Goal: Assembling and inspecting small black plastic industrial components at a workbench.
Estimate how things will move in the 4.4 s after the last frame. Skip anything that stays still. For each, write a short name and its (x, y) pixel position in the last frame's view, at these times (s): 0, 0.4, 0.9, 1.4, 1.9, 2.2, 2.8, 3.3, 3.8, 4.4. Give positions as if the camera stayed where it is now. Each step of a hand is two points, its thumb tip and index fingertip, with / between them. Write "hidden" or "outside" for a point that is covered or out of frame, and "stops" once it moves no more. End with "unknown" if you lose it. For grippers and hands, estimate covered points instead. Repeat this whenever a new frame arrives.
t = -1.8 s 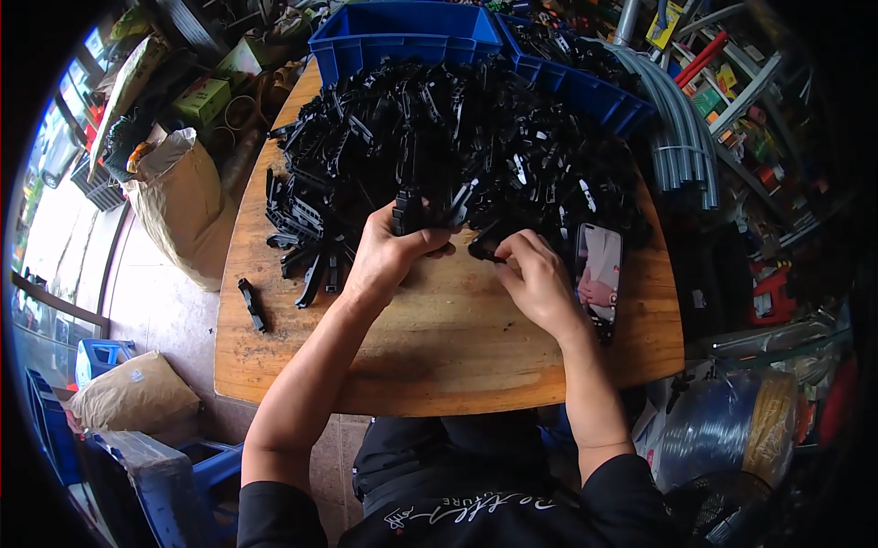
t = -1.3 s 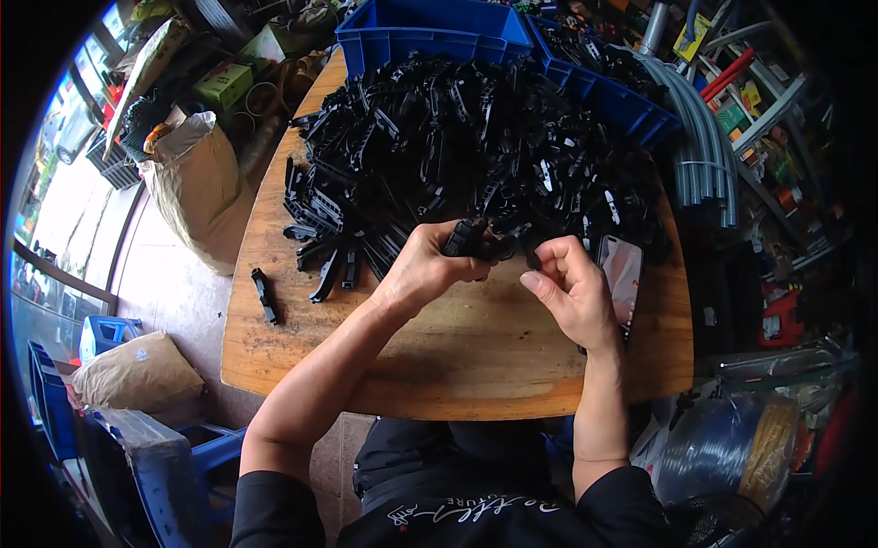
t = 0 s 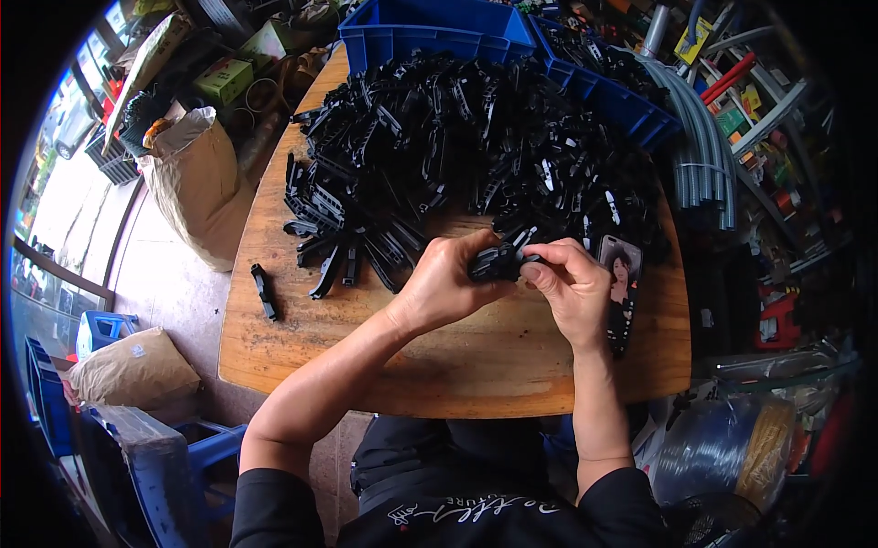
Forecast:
bunch of black plastic clips: (491, 263) (500, 265) (502, 266) (498, 262) (498, 256) (498, 257) (503, 269) (490, 266) (482, 257) (540, 61)
small black plastic insert: (525, 264) (533, 256) (543, 260) hidden hidden hidden hidden hidden hidden hidden
left hand: (510, 288)/(500, 262) (515, 290)/(505, 263) (514, 299)/(513, 262) (508, 296)/(517, 258) (502, 288)/(504, 257) (511, 289)/(501, 259) (517, 293)/(507, 263) (517, 296)/(505, 275) (490, 263)/(503, 254) (403, 197)/(457, 177)
right hand: (524, 268)/(525, 253) (517, 281)/(525, 240) (524, 288)/(538, 226) (529, 283)/(552, 230) (532, 269)/(543, 242) (526, 270)/(537, 247) (529, 275)/(542, 250) (522, 278)/(531, 256) (500, 243)/(501, 211) (543, 55)/(547, 37)

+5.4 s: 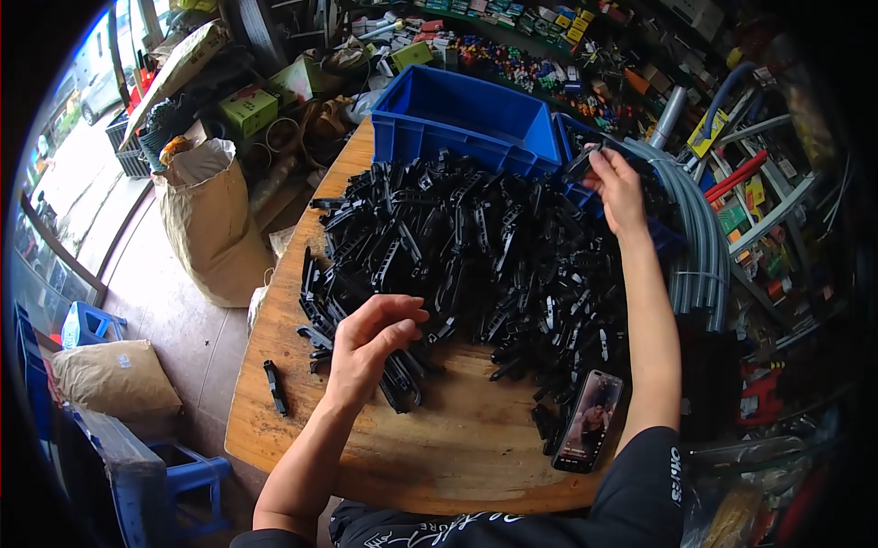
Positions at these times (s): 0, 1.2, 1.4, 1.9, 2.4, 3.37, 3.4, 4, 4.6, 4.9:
assembled black plastic clip: (582, 162) (490, 343) (610, 188) hidden hidden hidden hidden hidden hidden hidden
bunch of black plastic clips: hidden hidden hidden hidden (463, 362) (479, 355) (475, 355) (494, 387) (512, 407) (502, 397)
small black plastic insert: hidden hidden hidden hidden (490, 389) (529, 380) (525, 380) (505, 396) (522, 403) hidden
left hand: (414, 325)/(419, 299) (478, 368)/(463, 330) (431, 329)/(421, 298) (443, 334)/(453, 308) (441, 371)/(448, 358) (472, 382)/(489, 369) (471, 382)/(487, 368) (501, 408)/(475, 387) (512, 430)/(486, 416) (503, 414)/(482, 397)
right hand: (594, 157)/(586, 153) (506, 343)/(501, 319) (606, 195)/(614, 184) (531, 360)/(525, 347) (505, 390)/(504, 378) (527, 379)/(531, 359) (530, 379)/(532, 358) (509, 402)/(509, 388) (511, 419)/(521, 400) (542, 398)/(543, 385)

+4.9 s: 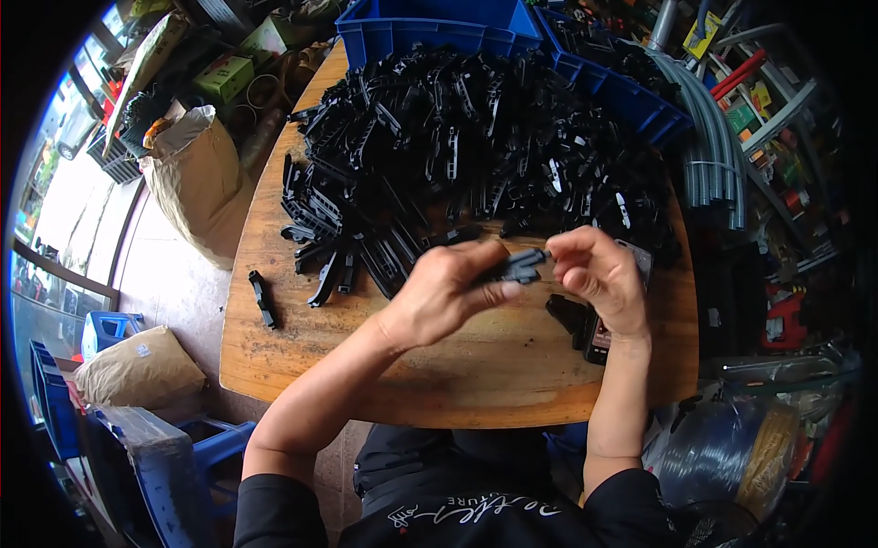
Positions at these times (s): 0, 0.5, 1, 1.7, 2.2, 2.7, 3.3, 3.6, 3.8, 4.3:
bunch of black plastic clips: (513, 267) (499, 259) (486, 251) (507, 265) (514, 284) (400, 187) (463, 226) (427, 191) (432, 204) (492, 254)
small black plastic insert: hidden hidden (526, 264) (527, 267) (541, 272) hidden hidden hidden hidden hidden
left hand: (517, 285)/(491, 273) (445, 242)/(455, 222) (489, 276)/(487, 256) (519, 290)/(494, 270) (518, 301)/(505, 277) (437, 200)/(438, 176) (487, 253)/(484, 245) (443, 204)/(434, 198) (459, 221)/(453, 218) (500, 285)/(499, 260)
right hand: (560, 263)/(559, 251) (542, 243)/(540, 217) (536, 272)/(540, 244) (518, 278)/(539, 230) (519, 290)/(538, 268) (464, 194)/(482, 168) (509, 229)/(517, 207) (523, 242)/(531, 229) (545, 247)/(542, 234) (528, 273)/(538, 258)

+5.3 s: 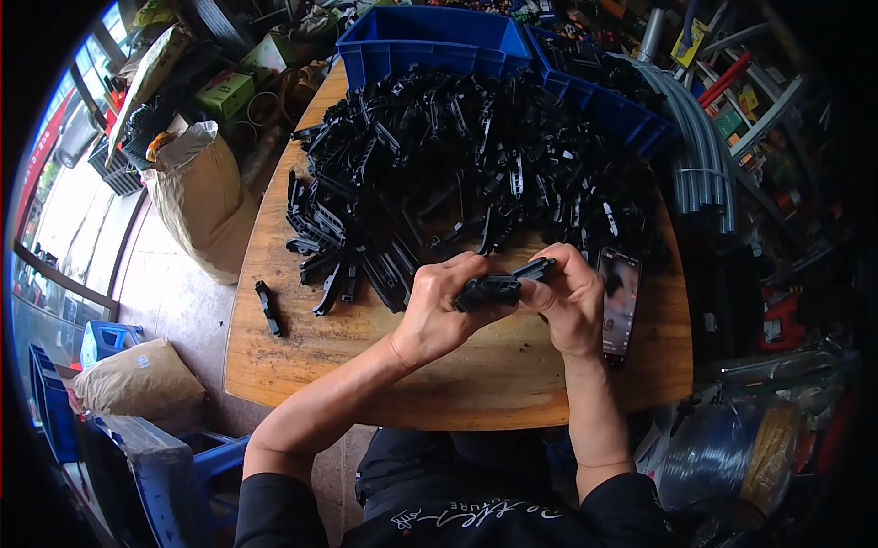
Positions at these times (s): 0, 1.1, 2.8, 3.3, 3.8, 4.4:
bunch of black plastic clips: (499, 285) (546, 245) hidden hidden hidden hidden
bunch of black plastic clips: hidden hidden (486, 252) (503, 266) (507, 269) (523, 286)
small black plastic insert: hidden hidden (504, 303) (516, 277) (514, 275) (536, 282)
left hand: (509, 305)/(498, 274) (514, 316)/(491, 226) (495, 287)/(498, 261) (491, 291)/(492, 283) (509, 298)/(490, 275) (520, 314)/(498, 300)
right hand: (518, 288)/(531, 268) (553, 202)/(555, 197) (506, 285)/(505, 262) (537, 283)/(542, 265) (523, 284)/(534, 262) (525, 303)/(531, 266)

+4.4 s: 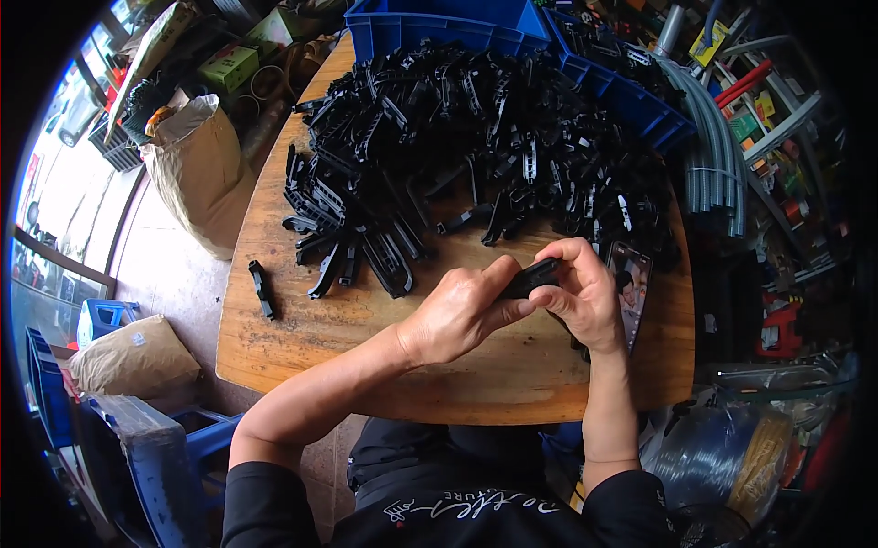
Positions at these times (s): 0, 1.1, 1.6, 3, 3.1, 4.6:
bunch of black plastic clips: (530, 278) (465, 211) (468, 219) (509, 275) (510, 280) (439, 201)
left hand: (524, 307)/(501, 290) (460, 224)/(453, 205) (475, 245)/(475, 234) (517, 300)/(506, 272) (519, 305)/(507, 279) (455, 206)/(460, 191)
right hand: (531, 296)/(538, 256) (516, 260)/(520, 236) (507, 252)/(516, 230) (529, 279)/(541, 252) (531, 283)/(543, 262) (499, 239)/(510, 232)

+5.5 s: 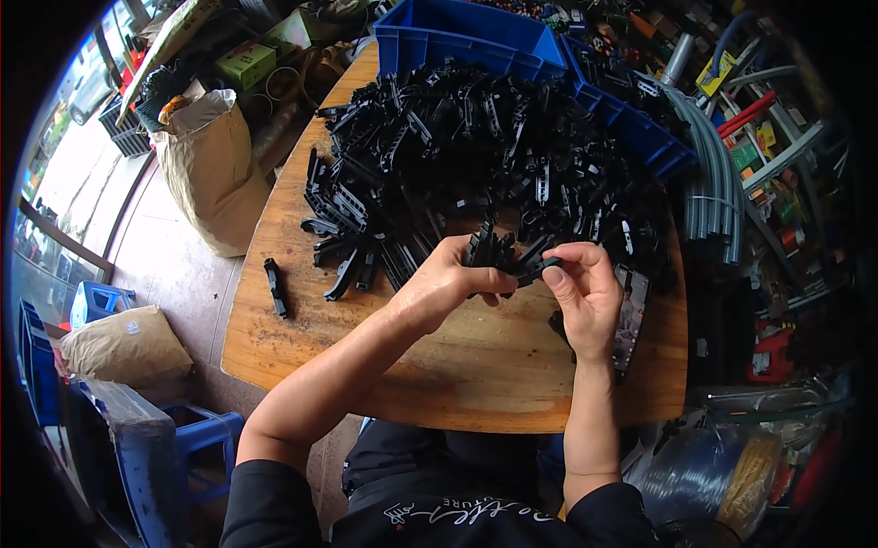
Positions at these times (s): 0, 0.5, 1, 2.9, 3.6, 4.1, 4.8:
bunch of black plastic clips: (494, 253) (509, 269) (515, 279) hidden hidden hidden hidden
long black plastic lever: hidden hidden hidden (498, 232) (489, 272) (501, 245) (507, 275)
small black plastic insert: hidden hidden hidden (570, 318) (543, 299) (525, 286) (533, 278)
left hand: (510, 282)/(516, 263) (514, 299)/(511, 269) (518, 304)/(514, 279) (461, 260)/(481, 229) (461, 267)/(476, 259) (476, 251)/(486, 237) (505, 296)/(507, 286)
right hand: (547, 273)/(556, 253) (533, 284)/(541, 242) (535, 283)/(548, 264) (624, 214)/(612, 186) (553, 327)/(546, 297) (534, 299)/(538, 290) (525, 294)/(527, 272)

